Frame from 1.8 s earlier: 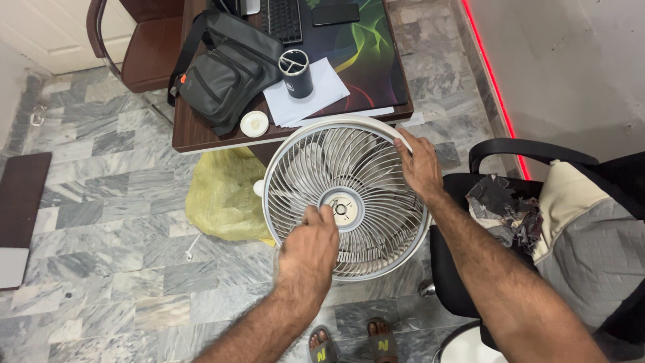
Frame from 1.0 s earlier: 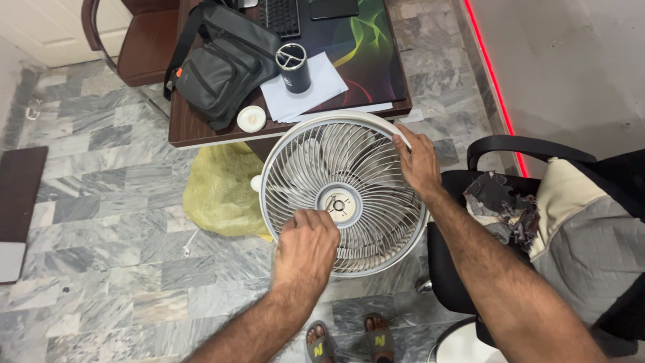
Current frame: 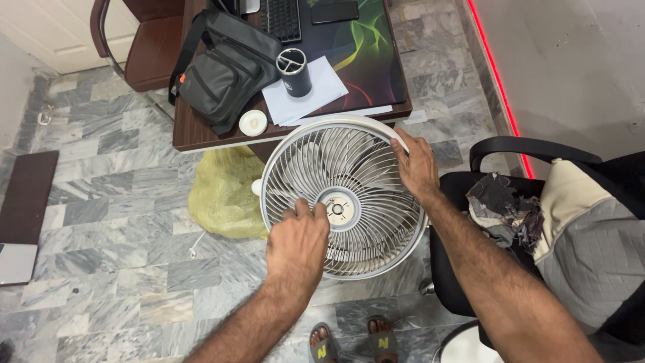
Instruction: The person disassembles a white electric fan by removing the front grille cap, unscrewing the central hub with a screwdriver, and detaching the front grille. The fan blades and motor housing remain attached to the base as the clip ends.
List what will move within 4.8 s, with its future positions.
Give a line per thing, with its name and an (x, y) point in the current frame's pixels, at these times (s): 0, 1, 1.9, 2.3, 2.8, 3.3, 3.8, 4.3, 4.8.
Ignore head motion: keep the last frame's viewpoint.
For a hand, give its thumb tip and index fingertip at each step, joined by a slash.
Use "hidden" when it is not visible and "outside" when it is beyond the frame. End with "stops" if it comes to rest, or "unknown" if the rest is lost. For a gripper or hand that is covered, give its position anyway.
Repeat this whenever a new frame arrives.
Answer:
left hand: (304, 249)/(304, 218) (305, 240)/(300, 224) (312, 253)/(299, 218) (305, 239)/(295, 231) (315, 235)/(305, 234) (308, 234)/(297, 219) (319, 240)/(301, 229) (306, 252)/(301, 226) (306, 251)/(305, 220)

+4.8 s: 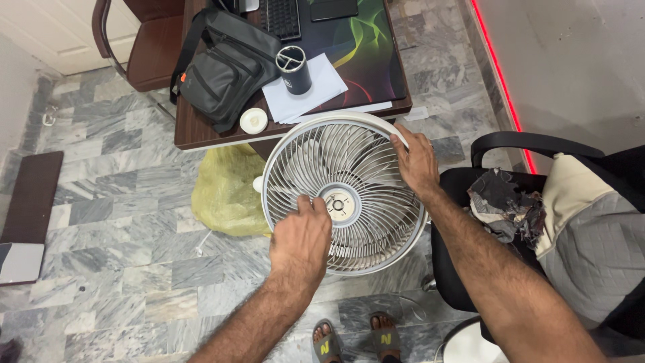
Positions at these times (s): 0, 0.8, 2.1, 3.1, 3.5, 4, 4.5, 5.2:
green-handled screwdriver: (328, 205) (326, 204) (326, 208) (325, 210) (304, 231) (324, 270) (306, 274) (284, 267)
small metal screw: hidden hidden (332, 199) (333, 199) (334, 197) (352, 216) (345, 204) (288, 169)
left hand: (306, 245)/(304, 214) (303, 245)/(302, 217) (313, 255)/(309, 223) (306, 253)/(307, 225) (305, 246)/(291, 236) (322, 291)/(319, 270) (306, 290)/(300, 274) (284, 283)/(281, 272)
right hand: (392, 136)/(397, 125) (393, 136)/(397, 125) (334, 205)/(337, 194) (337, 204)/(338, 196) (336, 202)/(339, 193) (357, 222)/(355, 213) (354, 212)/(353, 203) (289, 175)/(288, 171)

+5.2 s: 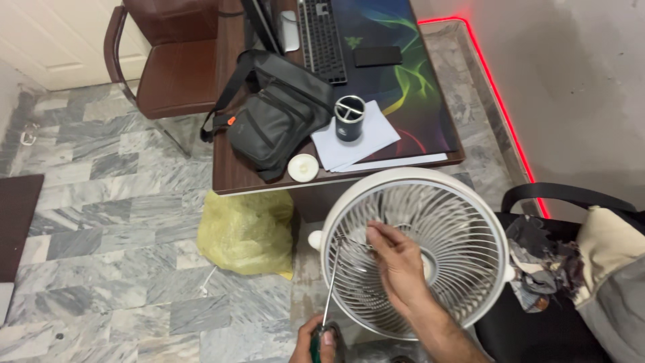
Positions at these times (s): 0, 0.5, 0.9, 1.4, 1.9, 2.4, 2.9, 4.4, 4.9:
green-handled screwdriver: (326, 315) (310, 318) (307, 323) (310, 317) (356, 324) (381, 317) (400, 300) (407, 277) (409, 277)
small metal screw: (368, 225) (321, 162) (326, 164) hidden hidden hidden hidden hidden hidden
left hand: (328, 333)/(321, 320) (307, 340)/(302, 330) (303, 344)/(299, 333) (305, 339)/(302, 324) (355, 347)/(348, 323) (381, 338)/(368, 323) (399, 317)/(389, 303) (396, 337)/(394, 302) (405, 314)/(395, 293)
right hand: (372, 232)/(367, 226) (322, 163)/(323, 160) (328, 166)/(327, 163) (341, 169)/(324, 164) (389, 280)/(379, 272) (421, 223)/(431, 189) (401, 237)/(415, 183) (399, 236)/(412, 185) (399, 238)/(412, 188)

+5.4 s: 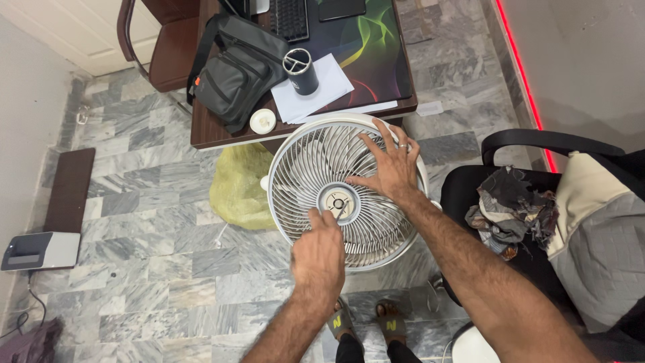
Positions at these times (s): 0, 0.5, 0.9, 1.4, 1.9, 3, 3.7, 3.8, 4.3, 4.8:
left hand: (323, 256)/(316, 227) (336, 234)/(322, 225) (325, 244)/(321, 230) (326, 257)/(314, 225) (330, 234)/(305, 225) (320, 234)/(315, 225) (315, 236)/(305, 229) (318, 238)/(303, 239) (332, 244)/(318, 242) (326, 236)/(318, 232)

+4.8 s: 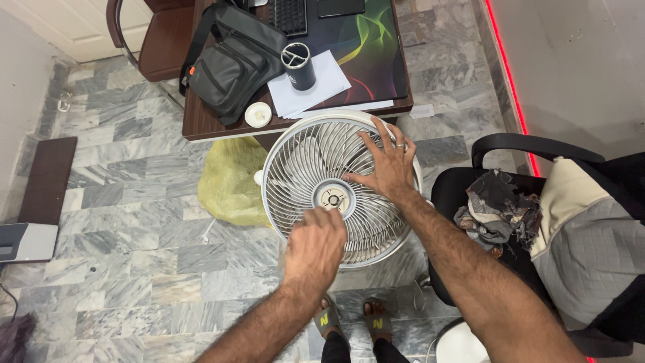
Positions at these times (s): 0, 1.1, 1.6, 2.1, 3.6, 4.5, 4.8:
left hand: (321, 230)/(313, 226) (326, 229)/(309, 230) (314, 245)/(311, 222) (316, 238)/(314, 211) (313, 242)/(320, 209) (313, 240)/(318, 213) (322, 230)/(315, 218)

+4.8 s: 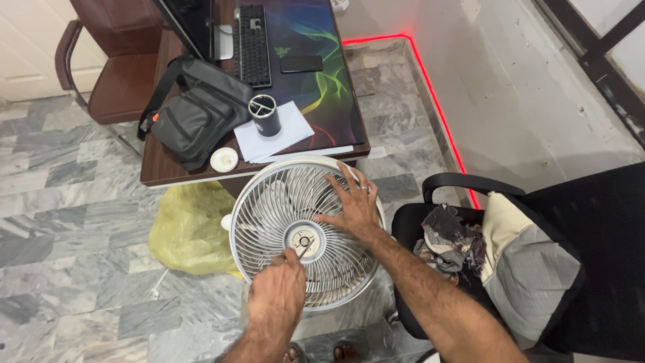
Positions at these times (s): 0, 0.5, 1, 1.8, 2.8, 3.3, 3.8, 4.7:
green-handled screwdriver: (302, 251) (304, 255) (306, 248) (303, 255) (304, 252) (301, 259) (283, 273) (240, 306)
small metal screw: (312, 239) (312, 239) (312, 239) (312, 239) (308, 242) (309, 242) (308, 243) (241, 173)
left hand: (290, 277)/(283, 265) (298, 276)/(286, 267) (292, 288)/(286, 264) (292, 296)/(282, 267) (289, 299)/(286, 269) (295, 283)/(281, 269) (280, 290)/(264, 281) (230, 323)/(219, 319)
right hand: (315, 224)/(328, 178) (313, 226)/(326, 180) (312, 226)/(324, 182) (311, 227)/(324, 180) (311, 251)/(314, 239) (311, 249)/(312, 240) (309, 250)/(310, 241) (248, 179)/(248, 175)

